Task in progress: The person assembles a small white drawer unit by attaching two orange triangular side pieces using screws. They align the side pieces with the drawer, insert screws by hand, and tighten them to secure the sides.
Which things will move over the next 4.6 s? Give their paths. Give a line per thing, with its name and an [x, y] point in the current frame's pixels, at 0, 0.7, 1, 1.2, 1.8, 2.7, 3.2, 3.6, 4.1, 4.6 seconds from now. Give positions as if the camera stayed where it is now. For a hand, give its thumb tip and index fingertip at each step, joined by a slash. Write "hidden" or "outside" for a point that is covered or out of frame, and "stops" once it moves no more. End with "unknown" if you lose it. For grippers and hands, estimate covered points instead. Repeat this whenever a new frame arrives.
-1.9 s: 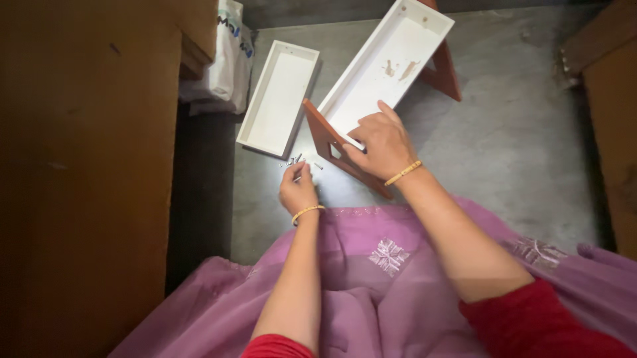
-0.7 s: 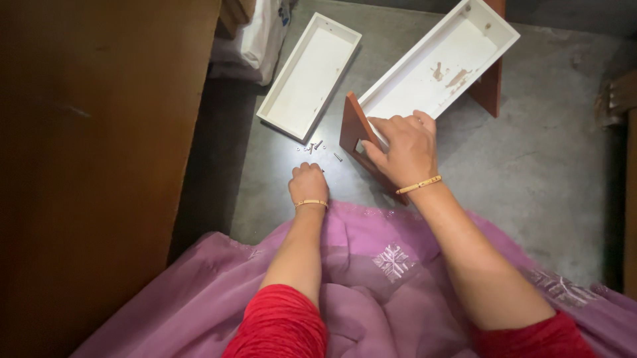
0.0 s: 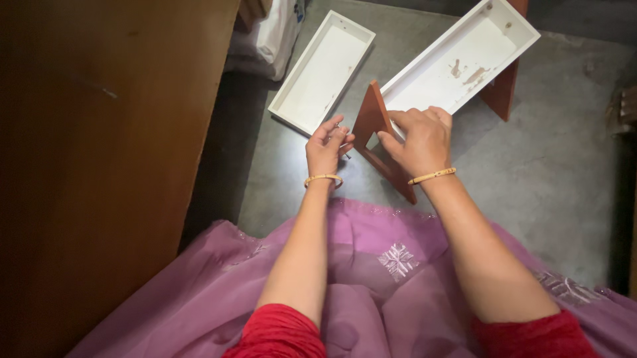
white drawer tray with chipped patches: [458, 62] [456, 65] [456, 66] [455, 64] [460, 66] [460, 66] [460, 66] [460, 66] [473, 70] [490, 74]
orange triangular side piece: [375, 134] [375, 132] [375, 127] [371, 116] [380, 140] [380, 140] [380, 140] [376, 145] [378, 151] [380, 157]
orange triangular side piece: [504, 85] [504, 85] [504, 85] [504, 85] [504, 85] [504, 85] [504, 85] [504, 85] [504, 85] [543, 76]
small metal screw: [339, 124] [358, 118] [361, 117] [362, 117] [367, 115] [367, 115] [367, 115] hidden hidden hidden
left hand: [344, 130]/[341, 118] [358, 119]/[353, 116] [359, 120]/[355, 114] [371, 123]/[355, 109] [345, 132]/[344, 126] [311, 152]/[306, 142] [300, 132]/[298, 125] [358, 124]/[344, 118] [381, 130]/[352, 114] [378, 133]/[360, 125]
right hand: [382, 134]/[388, 116] [380, 136]/[384, 117] [378, 139]/[380, 118] [376, 134]/[379, 117] [405, 123]/[409, 124] [334, 150]/[340, 147] [325, 161]/[328, 166] [414, 102]/[413, 104] [382, 128]/[393, 128] [381, 140]/[386, 141]

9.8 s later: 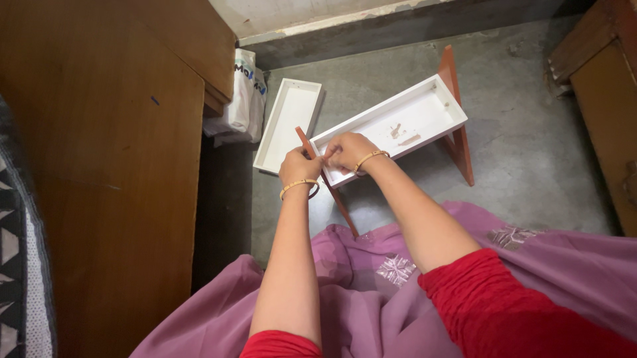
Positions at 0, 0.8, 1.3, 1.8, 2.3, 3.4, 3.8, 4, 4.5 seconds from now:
white drawer tray with chipped patches: [392, 126] [391, 128] [404, 118] [404, 118] [404, 118] [404, 118] [404, 118] [404, 118] [397, 127]
orange triangular side piece: [326, 181] [325, 182] [333, 179] [333, 179] [333, 179] [333, 179] [333, 179] [333, 179] [324, 161]
small metal nut: hidden hidden hidden hidden hidden [329, 115] [331, 128] [327, 124] [327, 141]
left hand: [322, 159]/[312, 153] [323, 161]/[312, 157] [298, 191]/[293, 189] [300, 184]/[296, 179] [297, 179]/[297, 179] [325, 118]/[326, 114] [326, 130]/[329, 122] [312, 129]/[308, 125] [334, 162]/[317, 149]
right hand: [331, 163]/[329, 158] [327, 161]/[329, 160] [318, 131]/[327, 133] [329, 112]/[335, 126] [331, 105]/[337, 117] [340, 108]/[337, 113] [340, 122]/[336, 126] [335, 119]/[333, 124] [328, 138]/[333, 147]

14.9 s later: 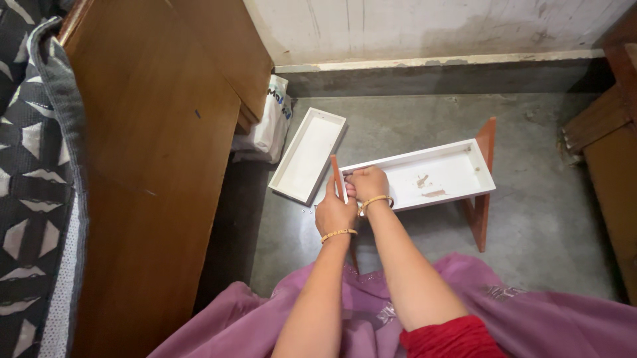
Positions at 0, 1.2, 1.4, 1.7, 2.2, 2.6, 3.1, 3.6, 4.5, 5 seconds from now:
left hand: [350, 198]/[333, 174] [354, 200]/[334, 175] [355, 201]/[334, 174] [357, 199]/[334, 174] [351, 201]/[337, 196] [351, 203]/[338, 196] [357, 208]/[338, 194] [349, 204]/[329, 192] stops
right hand: [348, 176]/[349, 177] [347, 178]/[355, 185] [346, 175]/[355, 182] [351, 184]/[353, 180] [349, 195]/[354, 188] [351, 195]/[350, 195] stops

